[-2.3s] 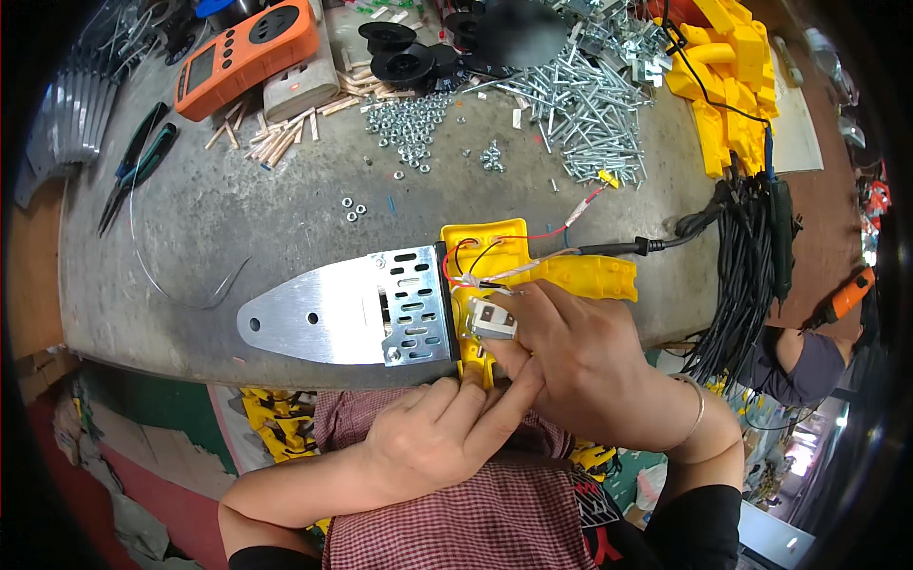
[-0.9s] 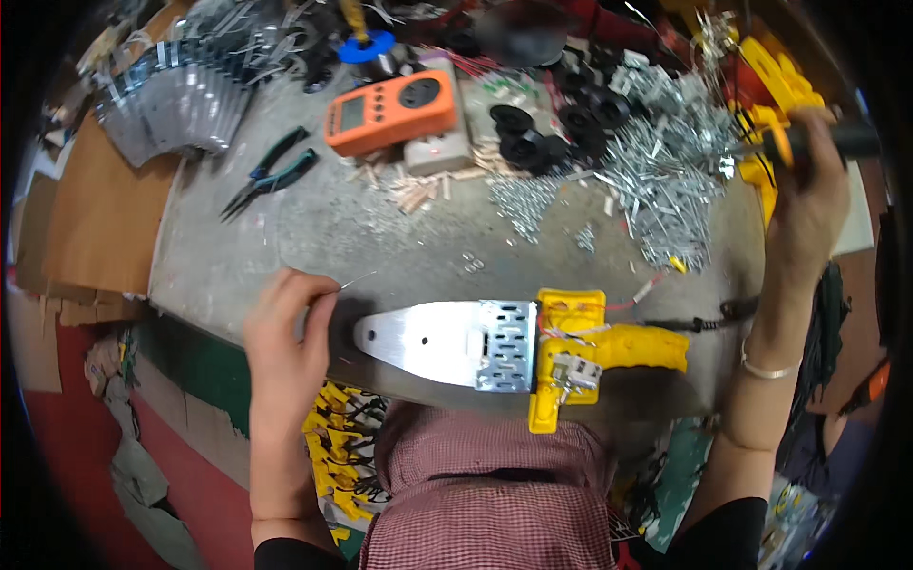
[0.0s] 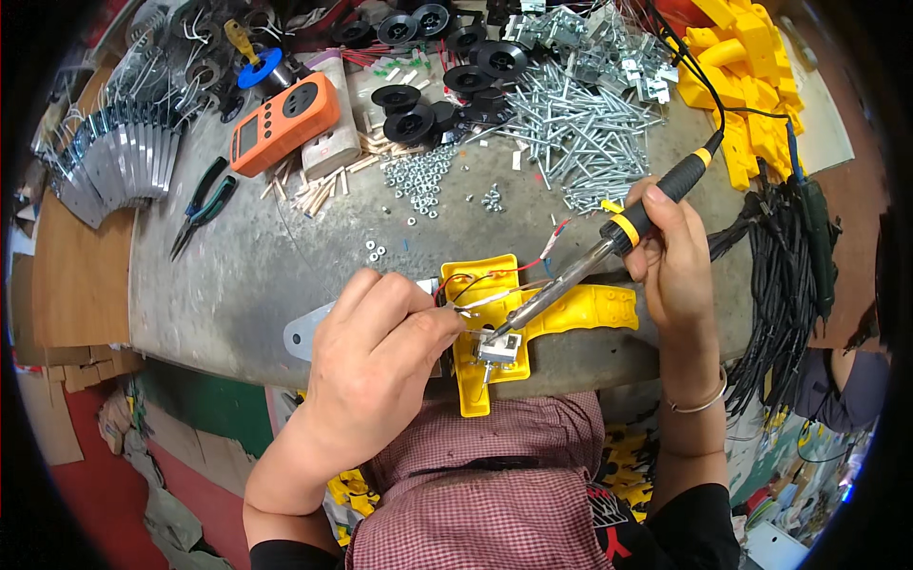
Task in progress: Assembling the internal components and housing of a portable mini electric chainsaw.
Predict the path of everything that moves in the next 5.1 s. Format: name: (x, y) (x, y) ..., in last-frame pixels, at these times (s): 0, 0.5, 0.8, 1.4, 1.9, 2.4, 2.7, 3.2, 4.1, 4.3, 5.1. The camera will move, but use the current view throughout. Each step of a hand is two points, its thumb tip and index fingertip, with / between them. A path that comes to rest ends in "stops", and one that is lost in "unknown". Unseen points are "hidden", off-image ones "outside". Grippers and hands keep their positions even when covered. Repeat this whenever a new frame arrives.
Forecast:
black and yellow soldering iron: (625, 231) (618, 231) (616, 227) (614, 231) (609, 227) (607, 234) (609, 237) (619, 239) (646, 244) (644, 242) (635, 262)
thin silver solder wire: (465, 326) (319, 261) (320, 254) (283, 293) (259, 320) stops
left hand: (438, 338)/(449, 323) (448, 343)/(462, 329) (452, 342)/(468, 328) (392, 341)/(403, 325) (462, 326)/(471, 303) (468, 317)/(469, 311) (470, 323)/(474, 315) (468, 329)/(476, 318) (477, 328)/(481, 314) (474, 329)/(480, 318) (470, 332)/(479, 321)
right hand: (651, 184)/(632, 204) (640, 185)/(618, 206) (637, 180)/(620, 208) (637, 184)/(615, 208) (634, 179)/(612, 218) (629, 185)/(613, 218) (632, 191)/(610, 215) (645, 193)/(624, 209) (678, 211)/(651, 207) (674, 209)/(648, 205) (670, 235)/(647, 220)

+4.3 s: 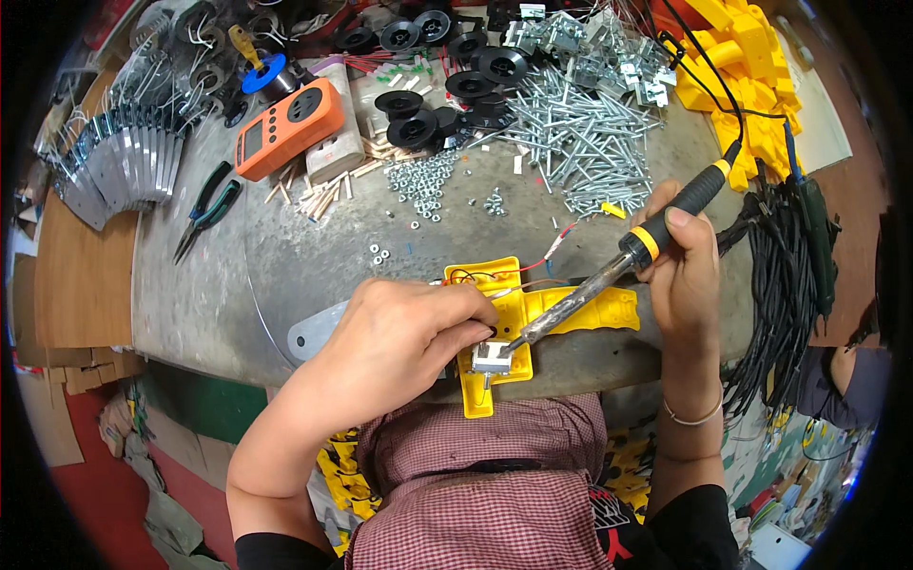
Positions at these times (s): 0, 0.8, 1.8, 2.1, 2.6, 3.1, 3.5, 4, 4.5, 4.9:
black and yellow soldering iron: (645, 244) (637, 263) (628, 256) (631, 258) (667, 271) (669, 252) (658, 253) (643, 252) stops
left hand: (478, 331)/(484, 320) (474, 333)/(483, 322) (468, 339)/(483, 326) (459, 339)/(477, 328) (465, 337)/(474, 329) (460, 341)/(472, 332) (453, 345)/(472, 333) (453, 342)/(471, 334) (455, 346)/(474, 338) (452, 350)/(473, 342)
right hand: (674, 211)/(649, 207) (670, 235)/(648, 221) (656, 222)/(638, 215) (661, 225)/(640, 215) (710, 248)/(681, 234) (701, 222)/(676, 217) (690, 213)/(666, 218) (672, 211)/(650, 218) stops

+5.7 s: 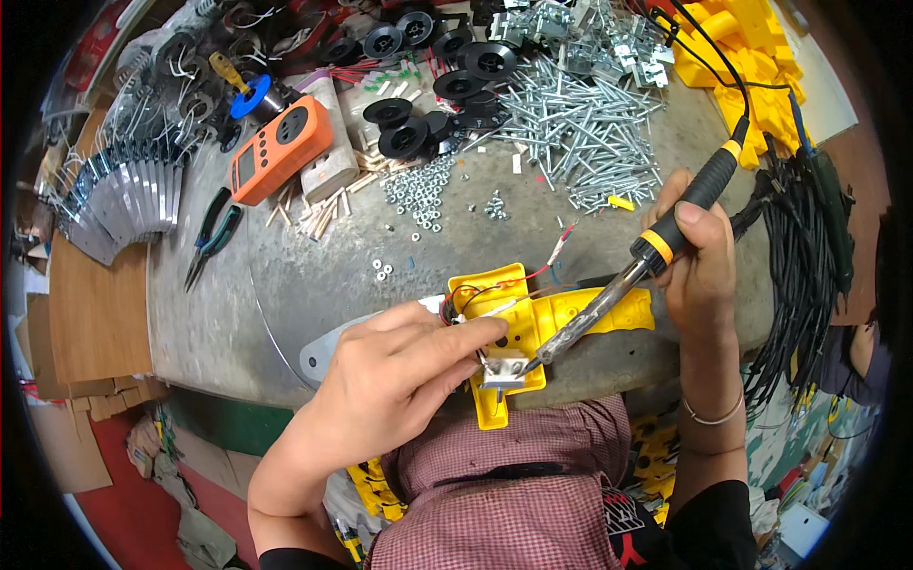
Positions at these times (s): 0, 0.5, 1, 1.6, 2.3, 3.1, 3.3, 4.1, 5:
black and yellow soldering iron: (658, 247) (646, 223) (637, 231) (673, 231) (635, 222) (634, 228) (634, 228) (634, 232) (651, 244)
thin silver solder wire: (272, 341) (272, 341) (272, 341) (272, 341) (413, 380) (483, 345) (484, 347) (302, 305) (302, 305)
left hand: (463, 366)/(492, 338) (479, 380)/(492, 337) (468, 374)/(480, 337) (381, 403)/(375, 382) (391, 387)/(388, 380) (470, 343)/(441, 306) (476, 349)/(440, 305) (485, 339)/(489, 323) (481, 349)/(480, 328)
right hand: (687, 198)/(659, 210) (669, 179)/(649, 188) (659, 188)/(640, 199) (701, 192)/(674, 193) (656, 179)/(637, 206) (660, 186)/(639, 208) (657, 185)/(637, 210) (656, 188)/(637, 212) (679, 201)/(654, 205)

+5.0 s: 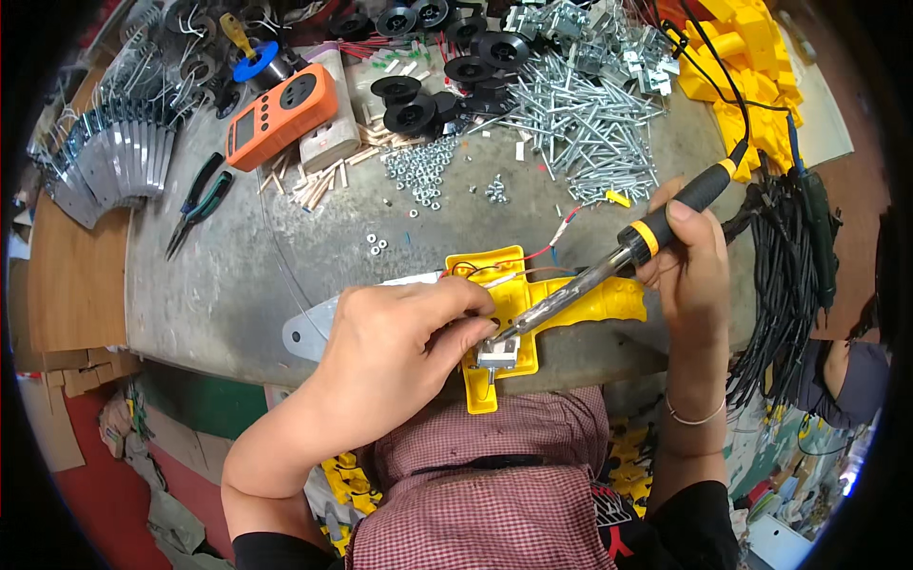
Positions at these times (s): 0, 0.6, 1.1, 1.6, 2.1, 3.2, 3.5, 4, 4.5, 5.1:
black and yellow soldering iron: (645, 238) (651, 249) (666, 250) (663, 253) (667, 258) (667, 256) (659, 240) (645, 231) (635, 225) (631, 224)
thin silver solder wire: (290, 278) (290, 278) (290, 278) (290, 278) (290, 278) (290, 278) (290, 278) (355, 354) (486, 339) (496, 325)
left hand: (474, 329)/(474, 307) (474, 331)/(472, 316) (471, 331)/(472, 315) (465, 330)/(466, 315) (472, 339)/(471, 317) (474, 345)/(483, 313) (428, 364)/(431, 330) (347, 367)/(347, 351) (456, 335)/(473, 326) (465, 327)/(480, 314)
right hand: (675, 199)/(650, 201) (680, 210)/(655, 211) (697, 208)/(670, 219) (695, 216)/(665, 215) (702, 218)/(669, 221) (704, 212)/(669, 219) (688, 195)/(661, 213) (673, 197)/(650, 210) (661, 185)/(640, 210) (656, 182)/(635, 216)

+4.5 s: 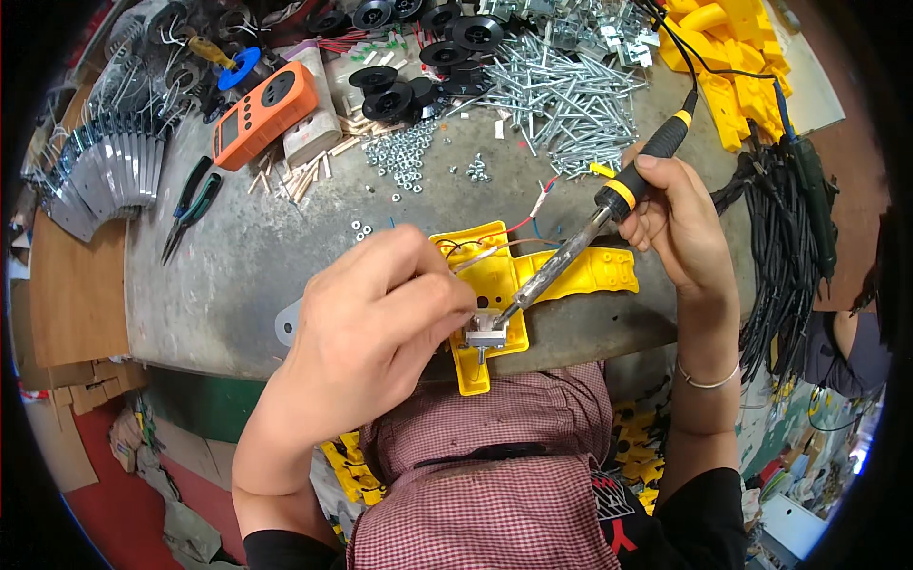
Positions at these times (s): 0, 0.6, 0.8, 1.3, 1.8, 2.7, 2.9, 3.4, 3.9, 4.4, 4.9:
black and yellow soldering iron: (621, 195) (619, 194) (618, 196) (619, 194) (621, 195) (621, 197) (621, 200) (649, 198) (655, 201) outside outside
thin silver solder wire: (469, 316) (481, 303) (486, 308) (342, 219) (304, 252) (255, 300) (255, 300) (255, 300) (255, 300) (255, 300) hidden
left hand: (442, 316)/(456, 303) (451, 307)/(464, 292) (458, 308)/(470, 297) (467, 312)/(478, 298) (321, 214)/(325, 200) (507, 294)/(518, 256) (510, 309)/(515, 272) (500, 303)/(514, 273) (500, 303)/(514, 273) (497, 304)/(510, 279) (470, 300)/(480, 270)
right hand: (644, 153)/(625, 180) (639, 151)/(619, 187) (639, 153)/(621, 188) (641, 154)/(622, 183) (640, 156)/(622, 191) (646, 161)/(628, 174) (645, 164)/(627, 183) (680, 161)/(658, 167) (682, 165)/(656, 164) outside (360, 1)/outside

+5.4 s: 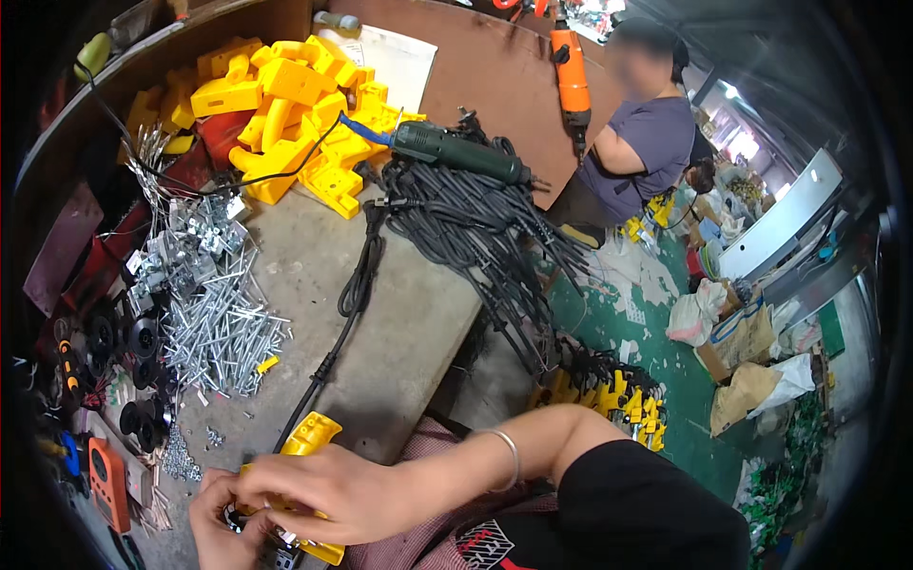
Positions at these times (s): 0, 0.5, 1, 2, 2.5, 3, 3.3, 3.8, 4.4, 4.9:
white and metal switch block: (285, 534) (281, 534) (284, 550) (312, 534) (312, 537) (320, 537) (321, 532) (320, 533) (319, 534) (342, 440)
left hand: (265, 508)/(255, 491) (262, 512)/(248, 493) (267, 535)/(248, 513) (292, 526)/(284, 515) (292, 529)/(287, 515) (297, 537)/(291, 524) (264, 533)/(250, 522) (295, 550)/(282, 534) (302, 547)/(285, 537) unknown
right hand: (281, 521)/(257, 493) (318, 544)/(283, 502) (306, 554)/(290, 524) (325, 541)/(309, 514) (324, 539)/(311, 519) (325, 537)/(310, 516) (333, 537)/(309, 517) (332, 538)/(306, 516) (329, 533)/(304, 517) (352, 454)/(321, 430)

